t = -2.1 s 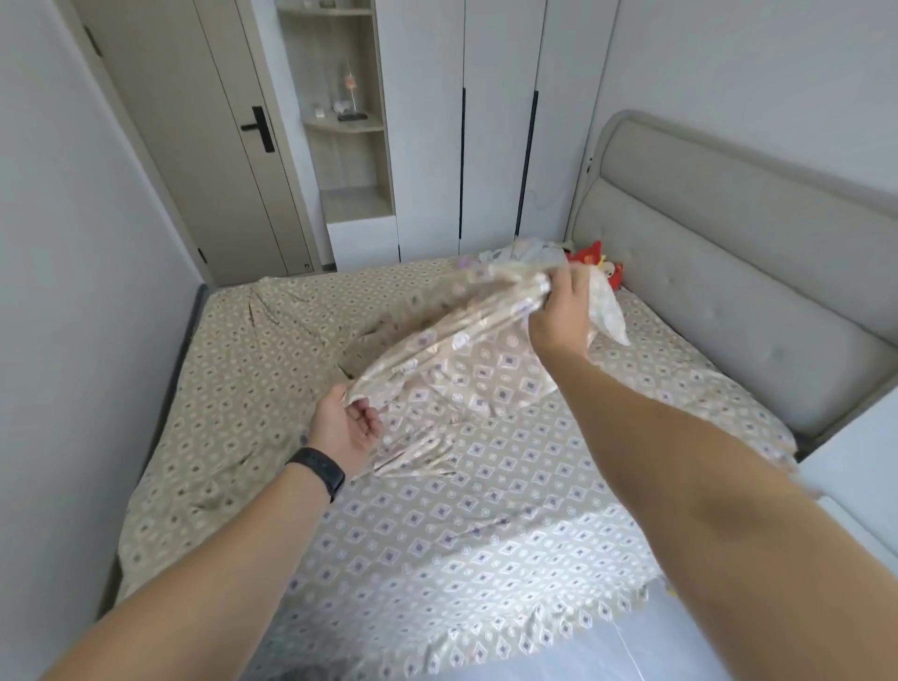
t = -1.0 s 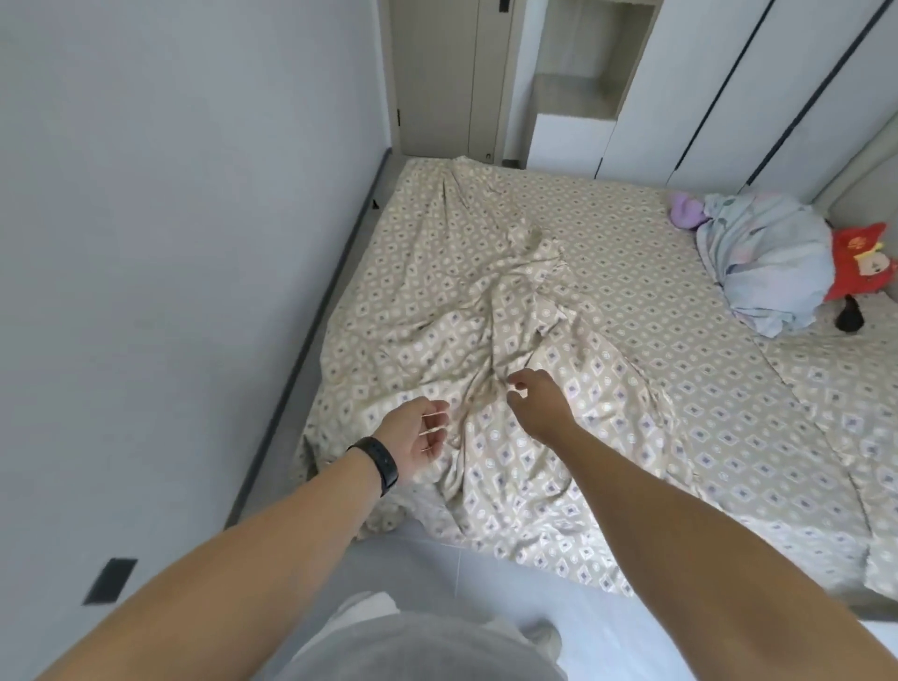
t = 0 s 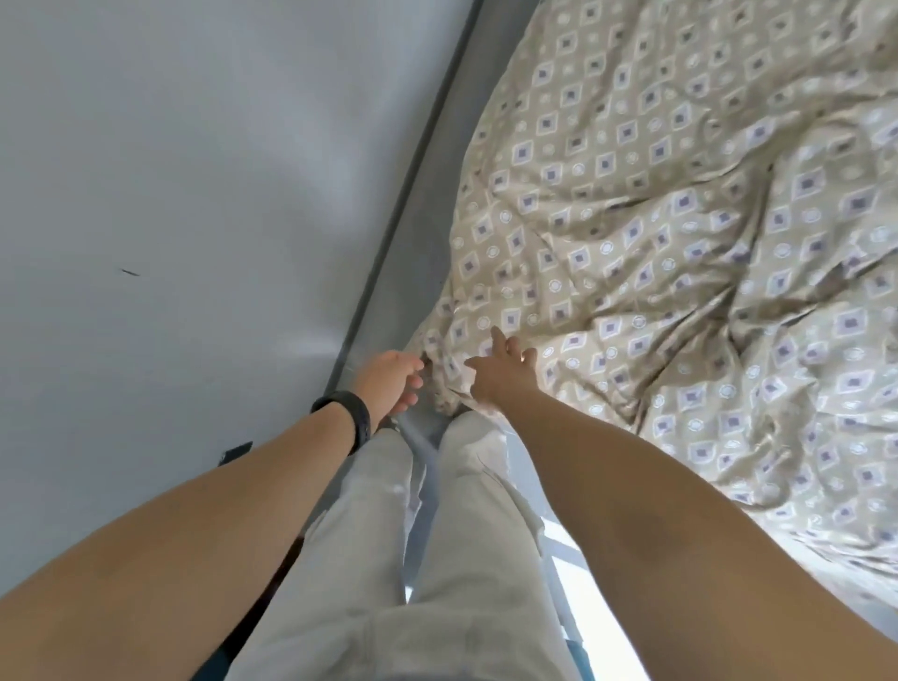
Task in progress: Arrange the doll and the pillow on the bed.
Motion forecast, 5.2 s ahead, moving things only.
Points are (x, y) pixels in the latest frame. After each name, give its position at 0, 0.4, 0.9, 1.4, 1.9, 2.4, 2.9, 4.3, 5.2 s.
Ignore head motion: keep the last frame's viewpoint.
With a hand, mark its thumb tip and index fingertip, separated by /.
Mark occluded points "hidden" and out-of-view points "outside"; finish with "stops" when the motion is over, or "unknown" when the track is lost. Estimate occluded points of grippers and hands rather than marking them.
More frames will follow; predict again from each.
beige diamond-patterned cover sheet: (688, 239) (676, 262) (697, 229) (707, 224) (673, 253) (660, 274) (687, 210) stops
left hand: (412, 368)/(422, 370) (395, 380)/(399, 395) (475, 341)/(450, 278) (492, 378)/(493, 338) (310, 416)/(309, 382) (253, 483)/(269, 487) (396, 572)/(400, 576) (583, 231)/(589, 255) outside
right hand: (485, 389)/(469, 369) (487, 361)/(482, 364) (564, 331)/(539, 332) (604, 357)/(595, 337) (381, 467)/(364, 449) (366, 539)/(350, 512) (439, 596)/(421, 560) (636, 276)/(630, 244) (719, 15)/outside

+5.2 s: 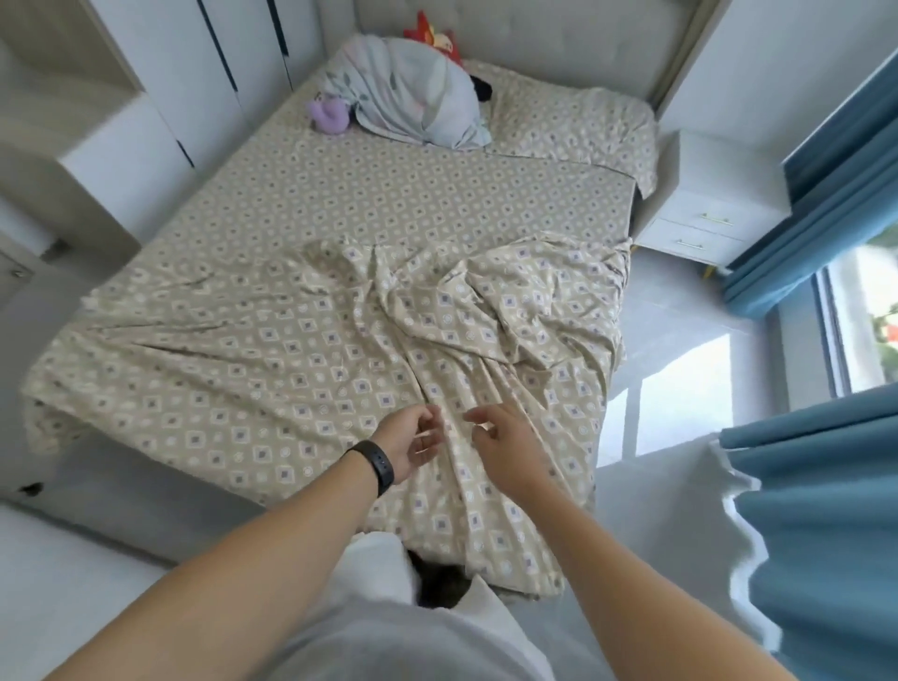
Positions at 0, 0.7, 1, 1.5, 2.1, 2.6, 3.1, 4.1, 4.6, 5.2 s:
beige diamond-patterned cover sheet: (379, 365) (379, 365) (379, 365) (379, 365) (379, 365) (379, 365) (379, 365) (334, 402) (345, 371) (320, 332)
left hand: (430, 421)/(443, 414) (242, 298)/(257, 294) (175, 297)/(189, 290) (2, 258)/(16, 252) outside outside outside (177, 253)/(193, 251) (127, 218)/(130, 220) (34, 157)/(47, 169)
right hand: (480, 424)/(466, 413) (265, 313)/(260, 303) (198, 304)/(188, 294) (33, 279)/(32, 271) outside outside outside (149, 236)/(155, 240) (135, 211)/(138, 225) (66, 168)/(59, 168)

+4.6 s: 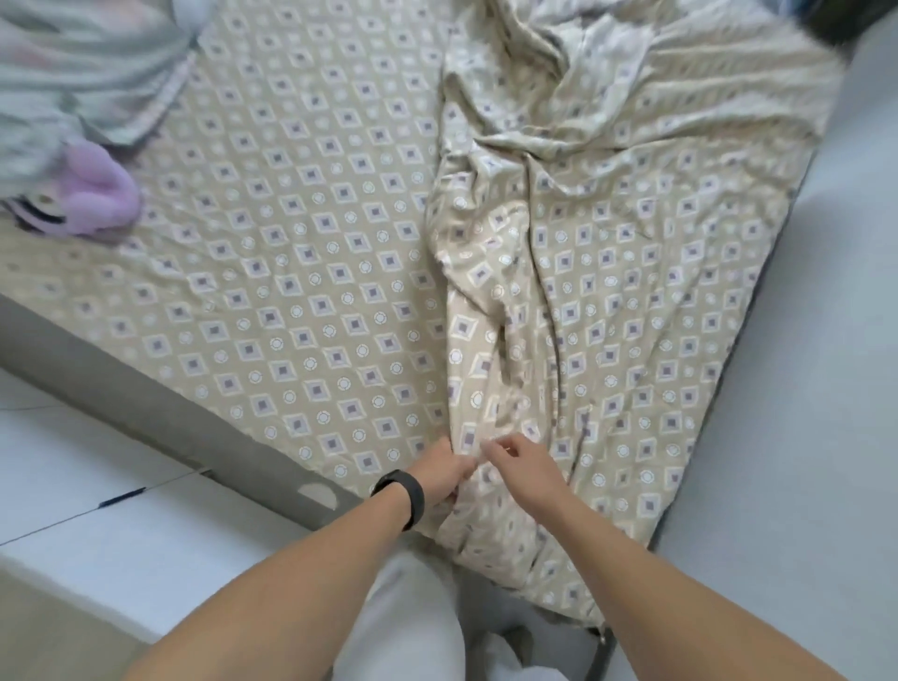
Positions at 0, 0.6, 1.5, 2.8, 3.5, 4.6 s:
beige diamond-patterned cover sheet: (603, 239) (606, 237) (585, 241) (597, 244) (593, 235) (599, 241)
left hand: (474, 467)/(473, 464) (480, 592)/(518, 554) (523, 413)/(478, 418) (463, 448)/(480, 383) (438, 389)/(433, 410) (392, 436)/(461, 384)
right hand: (485, 441)/(489, 447) (486, 531)/(478, 548) (498, 494)/(505, 537) (495, 432)/(469, 432) (501, 474)/(545, 425) (448, 365)/(420, 399)

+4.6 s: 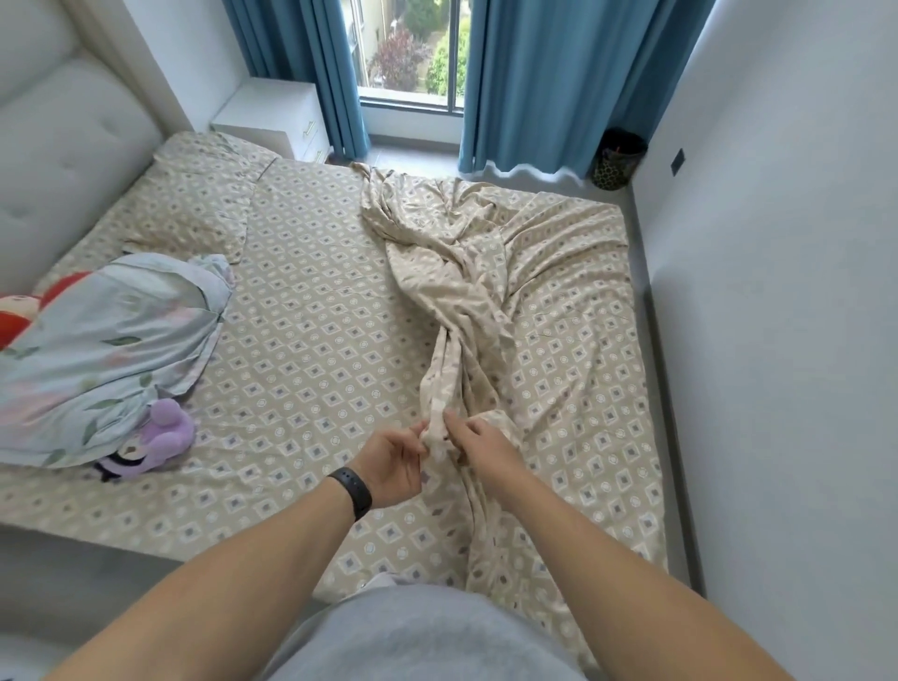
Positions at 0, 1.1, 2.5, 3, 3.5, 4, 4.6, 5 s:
beige diamond-patterned cover sheet: (519, 344) (482, 329) (495, 339) (386, 317) (297, 309) (271, 308) (187, 318) (180, 331)
left hand: (432, 453)/(457, 429) (387, 475)/(422, 456) (397, 374)/(393, 397) (279, 375)/(277, 376) (146, 400)/(154, 388) (122, 380)/(141, 394) outside/(31, 433) outside/(15, 430)
right hand: (446, 409)/(439, 436) (404, 394)/(390, 408) (378, 434)/(397, 428) (322, 404)/(312, 412) (208, 358)/(212, 388) (145, 349)/(137, 355) (111, 380)/(98, 398) (67, 381)/(71, 401)

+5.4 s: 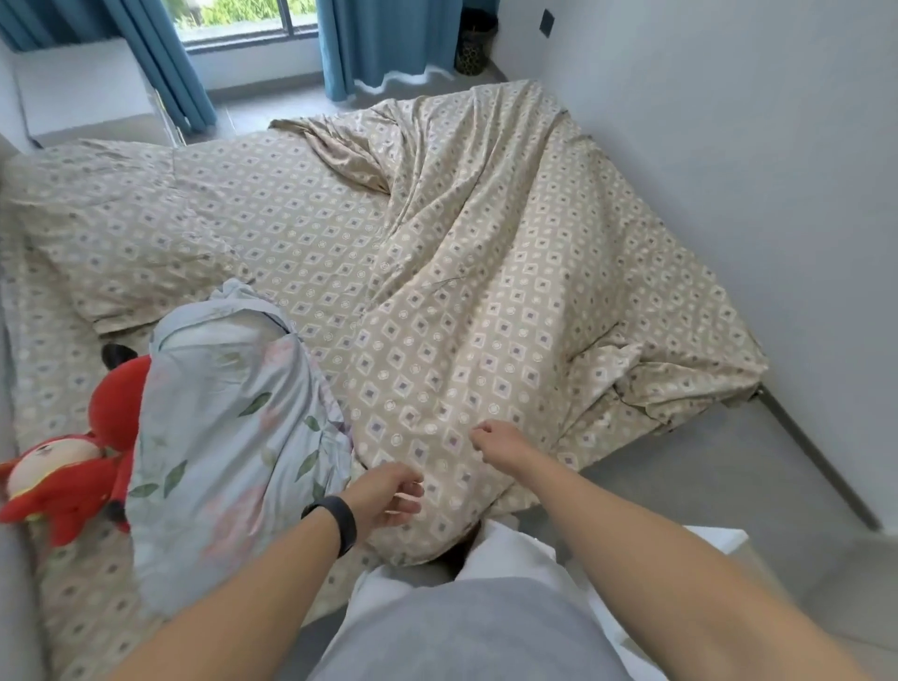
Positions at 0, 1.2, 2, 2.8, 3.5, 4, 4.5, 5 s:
beige diamond-patterned cover sheet: (526, 288) (526, 288) (574, 297) (580, 309) (535, 342) (499, 308) (479, 297) (542, 283)
left hand: (419, 477)/(422, 483) (608, 404)/(616, 410) (609, 402)/(614, 410) (558, 425)/(555, 435) (397, 466)/(369, 455) (355, 452)/(362, 449) (316, 460)/(317, 468) (437, 368)/(433, 378)
right hand: (475, 434)/(477, 451) (629, 410)/(616, 412) (641, 445)/(645, 442) (574, 464)/(567, 469) (456, 444)/(452, 449) (420, 443)/(421, 452) (386, 424)/(387, 427) (485, 359)/(480, 366)

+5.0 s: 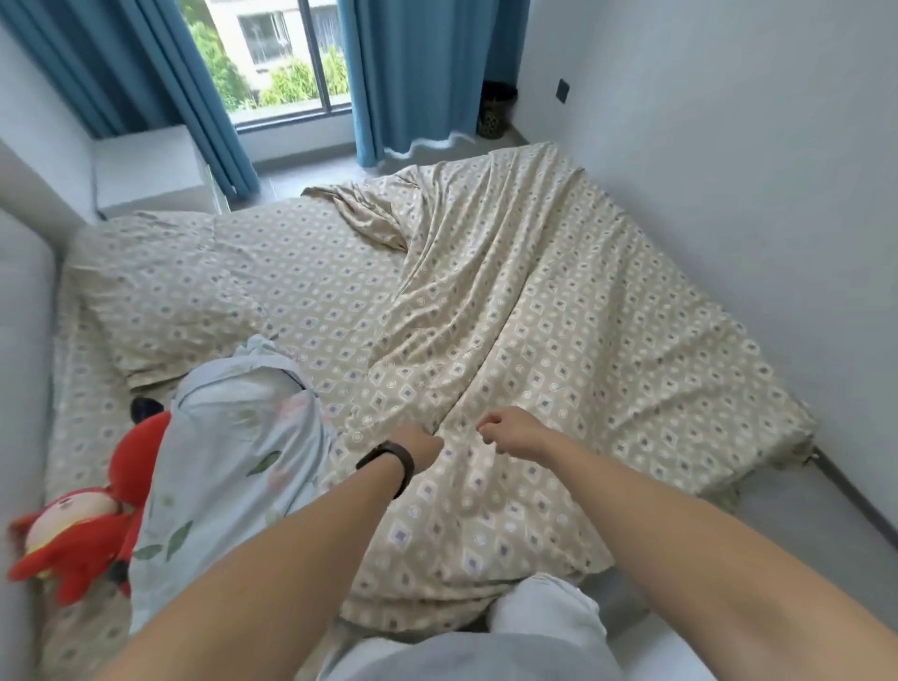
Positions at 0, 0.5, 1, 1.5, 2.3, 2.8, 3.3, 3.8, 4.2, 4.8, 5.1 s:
beige diamond-patterned cover sheet: (547, 351) (522, 319) stops
left hand: (438, 438)/(432, 450) (567, 422)/(573, 430) (665, 404)/(681, 412) (756, 375)/(764, 382) outside outside outside outside (785, 132)/(791, 131) (634, 98)/(632, 97) (612, 45)/(608, 45)
right hand: (488, 430)/(484, 436) (592, 381)/(579, 384) (699, 391)/(683, 394) (813, 374)/(798, 380) outside outside outside outside (807, 131)/(800, 142) (640, 92)/(643, 99) (599, 55)/(603, 62)

